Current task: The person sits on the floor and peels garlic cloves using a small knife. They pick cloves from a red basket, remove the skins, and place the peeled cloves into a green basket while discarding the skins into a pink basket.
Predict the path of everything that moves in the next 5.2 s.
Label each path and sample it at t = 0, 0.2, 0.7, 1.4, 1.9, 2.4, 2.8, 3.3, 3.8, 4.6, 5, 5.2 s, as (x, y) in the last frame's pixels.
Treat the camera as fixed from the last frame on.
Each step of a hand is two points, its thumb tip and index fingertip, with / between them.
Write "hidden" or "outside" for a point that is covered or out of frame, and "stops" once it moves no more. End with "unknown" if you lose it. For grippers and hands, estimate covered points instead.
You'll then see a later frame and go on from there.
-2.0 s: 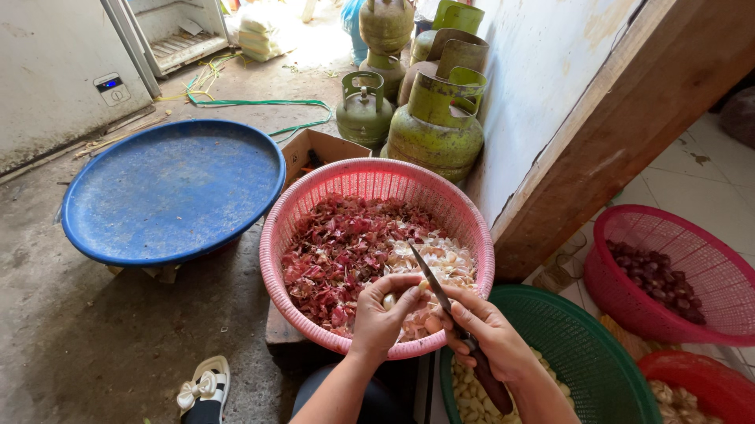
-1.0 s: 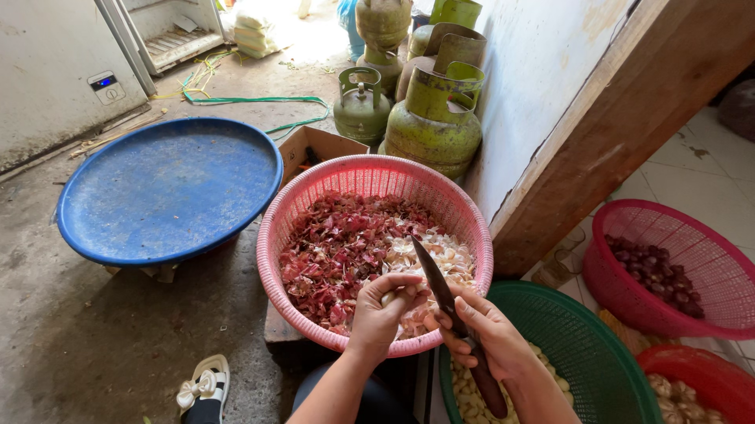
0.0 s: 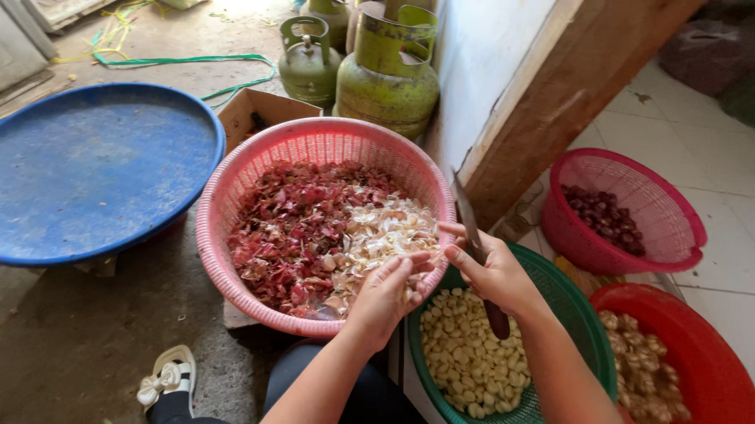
small knife with dark brown handle: (479, 256) (461, 259) (436, 273) (427, 278) (423, 283) (439, 283) (439, 287) (425, 287) (418, 285) (436, 291) (472, 285) (470, 263)
garlic clove: (382, 278) (387, 280) (398, 264) (398, 267) (397, 273) (416, 271) (401, 259) (395, 256) (391, 258) (406, 266) (416, 268) (420, 257)
left hand: (410, 259)/(430, 255) (374, 251)/(393, 243) (376, 254)/(389, 235) (397, 263)/(400, 258) (397, 271)/(399, 270) (411, 273)/(415, 267) (395, 262)/(399, 252) (391, 260)/(398, 256) (386, 256)/(395, 255) (402, 269)/(397, 263) (410, 275)/(409, 262) (412, 260)/(411, 248)
right hand: (451, 251)/(441, 234) (433, 260)/(434, 254) (401, 272)/(399, 259) (422, 285)/(407, 249) (420, 287)/(408, 263) (437, 266)/(429, 271) (432, 274)/(415, 251) (428, 291)/(409, 256) (418, 290)/(401, 264) (435, 283)/(410, 264) (458, 260)/(435, 240) (467, 252)/(446, 231)

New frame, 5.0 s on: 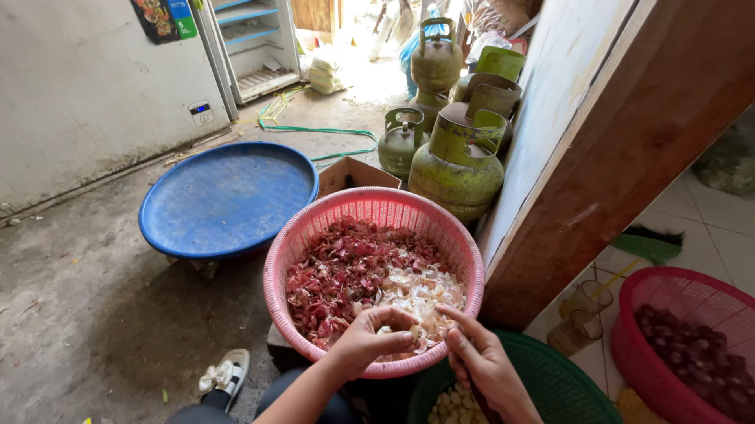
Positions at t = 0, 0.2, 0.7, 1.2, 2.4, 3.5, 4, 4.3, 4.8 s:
small knife with dark brown handle: (465, 362) (469, 340) (443, 330) (438, 341) (486, 349) (432, 337) (449, 343) stops
garlic clove: (416, 333) (423, 324) (420, 303) (414, 313) (462, 373) hidden hidden hidden hidden
garlic clove: hidden hidden hidden hidden hidden (405, 329) (423, 323) (429, 319) (413, 320)
left hand: (408, 337)/(413, 327) (414, 325)/(418, 314) (419, 306)/(420, 301) (411, 316)/(411, 308) (457, 355)/(465, 359) (404, 329)/(407, 303) (413, 334)/(421, 320) (413, 323)/(425, 315) (407, 315)/(411, 318)
right hand: (452, 333)/(439, 311) (465, 328)/(453, 305) (441, 323)/(429, 298) (445, 328)/(429, 312) (460, 316)/(452, 302) (406, 336)/(410, 329) (434, 328)/(430, 323) (441, 326)/(426, 339) (425, 330)/(429, 318)

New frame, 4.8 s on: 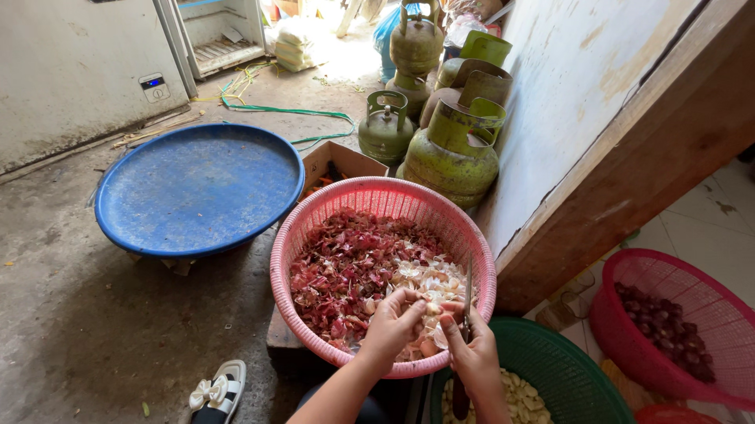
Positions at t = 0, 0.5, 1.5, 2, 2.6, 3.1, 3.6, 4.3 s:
small knife with dark brown handle: (465, 330) (436, 328) (440, 325) (449, 334) (480, 322) (438, 326) (451, 338) (451, 337)
left hand: (424, 304)/(427, 306) (415, 298)/(418, 296) (421, 305)/(427, 304) (421, 300)/(425, 301) (426, 315)/(431, 296) (424, 307)/(425, 295) (425, 307)/(428, 293) (419, 298)/(424, 289)
right hand: (445, 318)/(443, 306) (432, 336)/(434, 297) (431, 326)/(431, 304) (457, 325)/(444, 325) (485, 300)/(476, 289) (434, 327)/(432, 291) (451, 319)/(436, 299) (456, 322)/(441, 308)

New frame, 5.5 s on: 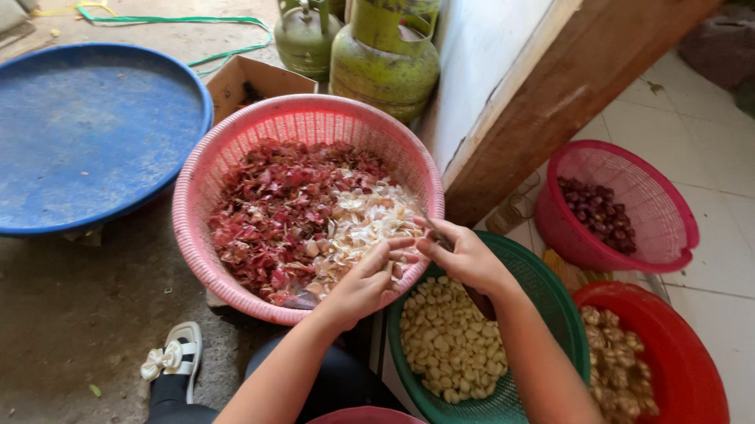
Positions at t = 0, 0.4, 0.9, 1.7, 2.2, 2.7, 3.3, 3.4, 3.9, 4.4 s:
small knife with dark brown handle: (457, 261) (427, 253) (399, 264) (413, 265) (433, 241) (398, 262) (383, 254) (388, 255) (403, 263) (429, 250)
garlic clove: hidden (383, 240) (373, 243) (383, 243) (387, 244) (373, 231) (366, 227) (367, 224) (372, 229) (356, 222)
left hand: (396, 273)/(415, 241) (380, 248)/(387, 232) (370, 241)/(375, 235) (373, 243)/(380, 234) (382, 253)/(388, 228) (371, 237)/(371, 221) (366, 232)/(361, 223) (368, 231)/(362, 223) (369, 237)/(365, 222) (350, 221)/(354, 207)
right hand: (421, 241)/(414, 222) (405, 247)/(394, 224) (390, 269)/(383, 229) (411, 247)/(400, 248) (433, 221)/(418, 216) (394, 255)/(383, 219) (380, 248)/(370, 220) (384, 243)/(373, 218) (407, 240)/(384, 232) (432, 223)/(407, 224)

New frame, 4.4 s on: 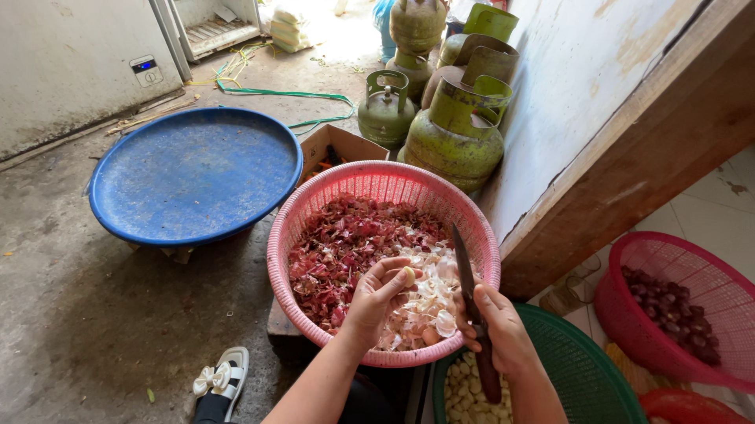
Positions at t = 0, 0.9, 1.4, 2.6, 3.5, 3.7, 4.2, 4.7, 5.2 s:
small knife with dark brown handle: (474, 312) (582, 355) outside outside hidden hidden hidden outside outside
garlic clove: (408, 276) (530, 400) hidden hidden hidden hidden hidden hidden hidden
left hand: (403, 274)/(407, 262) (510, 369)/(518, 345) outside (546, 419)/(544, 409) (519, 422)/(517, 414) outside/(521, 419) outside/(528, 422) outside outside
right hand: (480, 287)/(455, 284) (579, 364)/(577, 348) outside outside outside outside outside outside outside

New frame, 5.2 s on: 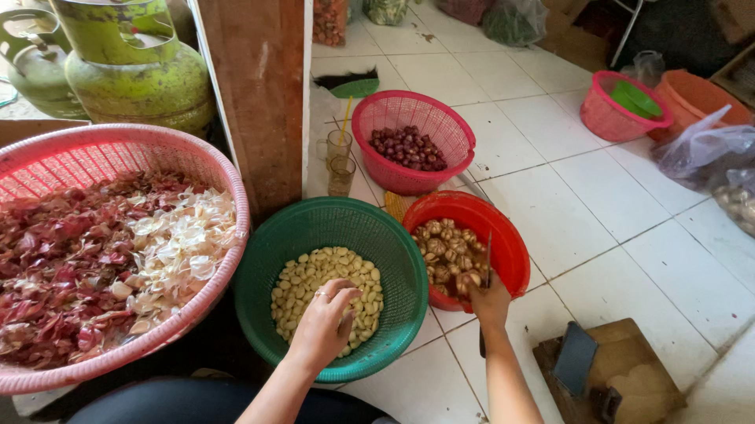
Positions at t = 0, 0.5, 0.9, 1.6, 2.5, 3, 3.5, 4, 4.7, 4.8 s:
small knife with dark brown handle: (486, 289) (476, 296) (478, 302) (464, 283) (173, 279) (166, 294) (188, 281) (204, 289) (236, 266) (220, 263)
garlic clove: (468, 280) (460, 289) (467, 285) (444, 262) (150, 278) (134, 293) (157, 281) (169, 273) (174, 269) (164, 266)
left hand: (349, 313)/(359, 291) (353, 312)/(361, 291) (351, 313)/(359, 296) (354, 294)/(356, 282) (144, 285)/(158, 275) (128, 295)/(135, 282) (152, 286)/(158, 282) (158, 278)/(167, 266) (165, 280)/(177, 265) (159, 277)/(169, 261)
right hand: (463, 278)/(479, 266) (461, 284)/(476, 282) (463, 286)/(476, 283) (445, 259)/(454, 256) (138, 294)/(127, 274) (160, 302)/(140, 269) (177, 290)/(163, 269) (194, 268)/(182, 268) (204, 238)/(194, 223) (198, 251)/(190, 229)

